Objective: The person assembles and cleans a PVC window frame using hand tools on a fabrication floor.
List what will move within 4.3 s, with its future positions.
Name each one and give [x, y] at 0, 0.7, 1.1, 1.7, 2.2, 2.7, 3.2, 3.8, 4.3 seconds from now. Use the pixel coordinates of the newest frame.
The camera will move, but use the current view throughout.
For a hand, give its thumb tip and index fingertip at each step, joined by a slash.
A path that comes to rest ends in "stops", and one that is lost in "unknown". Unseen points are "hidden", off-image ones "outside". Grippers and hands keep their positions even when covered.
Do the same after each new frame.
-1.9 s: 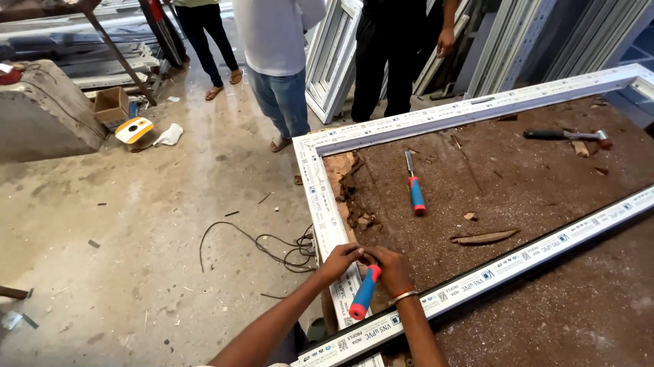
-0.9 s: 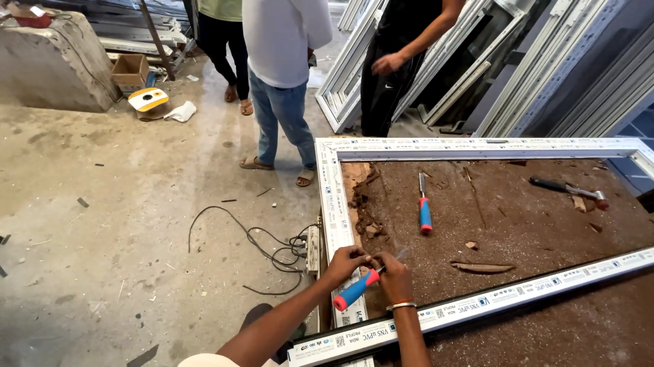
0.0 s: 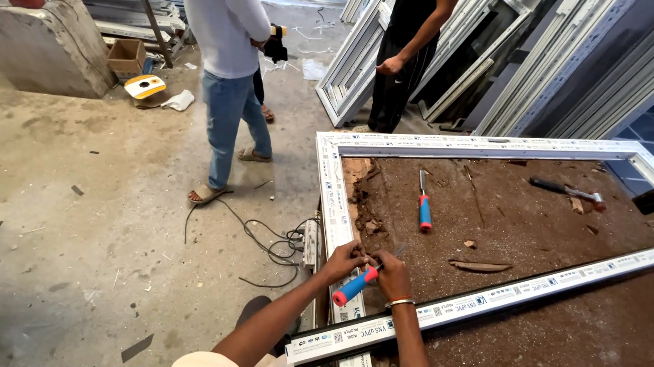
chisel with blue and red handle: [367, 276] [373, 274] [373, 275] [373, 276] [383, 274] [368, 275] [368, 276] outside outside
left hand: [366, 258]/[362, 256] [367, 256]/[363, 255] [367, 256]/[364, 259] [368, 252]/[367, 259] [342, 236]/[343, 252] [340, 237]/[344, 246] [342, 240]/[347, 249] [333, 256]/[338, 261] [231, 271]/[235, 270]
right hand: [371, 259]/[374, 255] [367, 260]/[370, 260] [364, 263]/[369, 262] [365, 259]/[367, 261] [371, 255]/[371, 262] [366, 259]/[371, 259] [366, 262]/[372, 261] [465, 355]/[473, 355] outside

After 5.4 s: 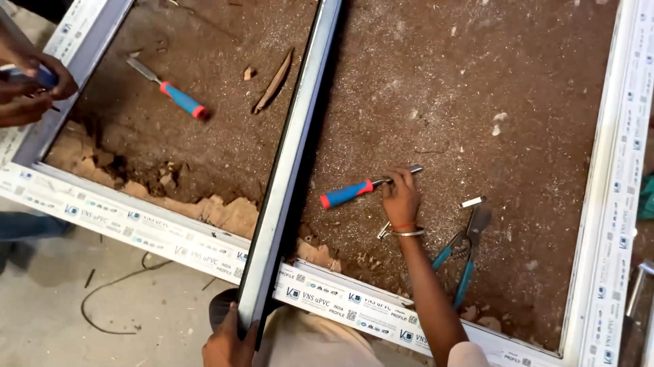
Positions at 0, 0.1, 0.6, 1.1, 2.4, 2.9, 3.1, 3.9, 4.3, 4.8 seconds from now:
long galvanized steel reinforcement bar: [297, 148] [298, 150] [298, 141] [297, 131] [76, 217] [146, 252] [131, 296] outside hidden hidden
right hand: [384, 184]/[387, 174] [385, 185]/[387, 174] [362, 155]/[370, 139] [276, 118]/[294, 80] [274, 133]/[295, 101] [281, 131]/[302, 101] [280, 145]/[303, 128] [234, 176]/[231, 148] [35, 330]/[29, 336] outside

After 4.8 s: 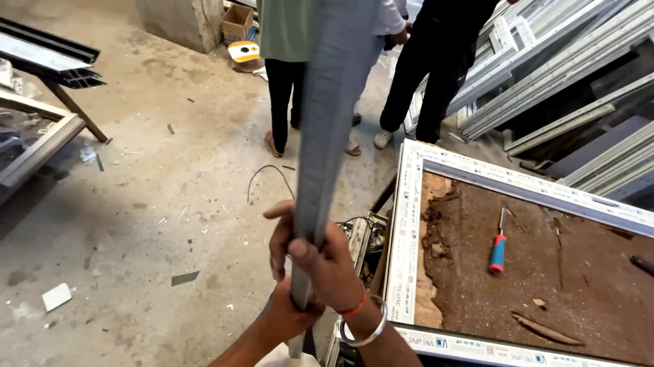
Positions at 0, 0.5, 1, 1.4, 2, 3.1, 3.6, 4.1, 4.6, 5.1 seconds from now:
long galvanized steel reinforcement bar: [329, 112] [55, 179] [68, 208] outside [138, 303] [121, 297] [115, 306] [92, 312] [92, 348] outside
left hand: [324, 307]/[314, 293] [239, 281]/[249, 267] [180, 251]/[170, 236] [42, 248]/[36, 245] [40, 267]/[44, 265] [107, 276]/[101, 283] [103, 290]/[100, 296] [70, 296]/[67, 312] [64, 321]/[62, 338] [36, 345]/[41, 353]
right hand: [295, 244]/[269, 214] [172, 300]/[164, 239] [260, 324]/[259, 312] [238, 331]/[243, 318] [208, 317]/[210, 310] [224, 327]/[232, 323] [221, 335]/[229, 330] [222, 331]/[234, 321] [415, 354]/[423, 360] [414, 357]/[417, 347]

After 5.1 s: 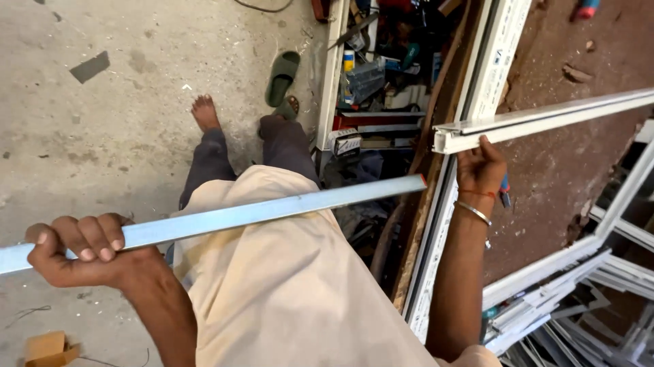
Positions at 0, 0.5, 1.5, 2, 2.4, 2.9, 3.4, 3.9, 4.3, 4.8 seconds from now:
white PVC profile with black seal: [562, 115] [571, 130] [590, 124] [589, 127] [587, 128] [591, 129] [587, 128] [583, 127] [585, 123] [582, 120]
long galvanized steel reinforcement bar: [133, 236] [135, 238] [143, 235] [143, 231] [141, 229] [140, 224] [137, 234] [142, 229] stops
left hand: [38, 237]/[60, 243] [28, 246]/[49, 247] [31, 251]/[62, 253] [30, 251]/[61, 251] [31, 246]/[61, 247] [39, 229]/[62, 236] [32, 268]/[65, 269] [36, 251]/[65, 250] [39, 241]/[64, 241] [44, 246]/[69, 248]
right hand: [485, 140]/[481, 129] [496, 152]/[486, 141] [500, 151]/[485, 144] [501, 155]/[485, 149] [499, 154]/[486, 147] [503, 153]/[486, 145] [503, 151]/[488, 141] [505, 148]/[489, 136] [504, 144]/[488, 133] [506, 139]/[487, 129]

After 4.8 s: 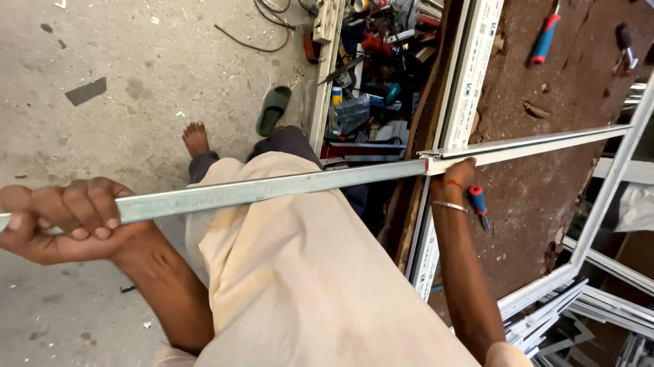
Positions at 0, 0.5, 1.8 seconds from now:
white PVC profile with black seal: [539, 146] [545, 138] [536, 164]
long galvanized steel reinforcement bar: [125, 210] [117, 199] [66, 146]
left hand: [14, 212]/[42, 217] [4, 200]/[38, 210] outside

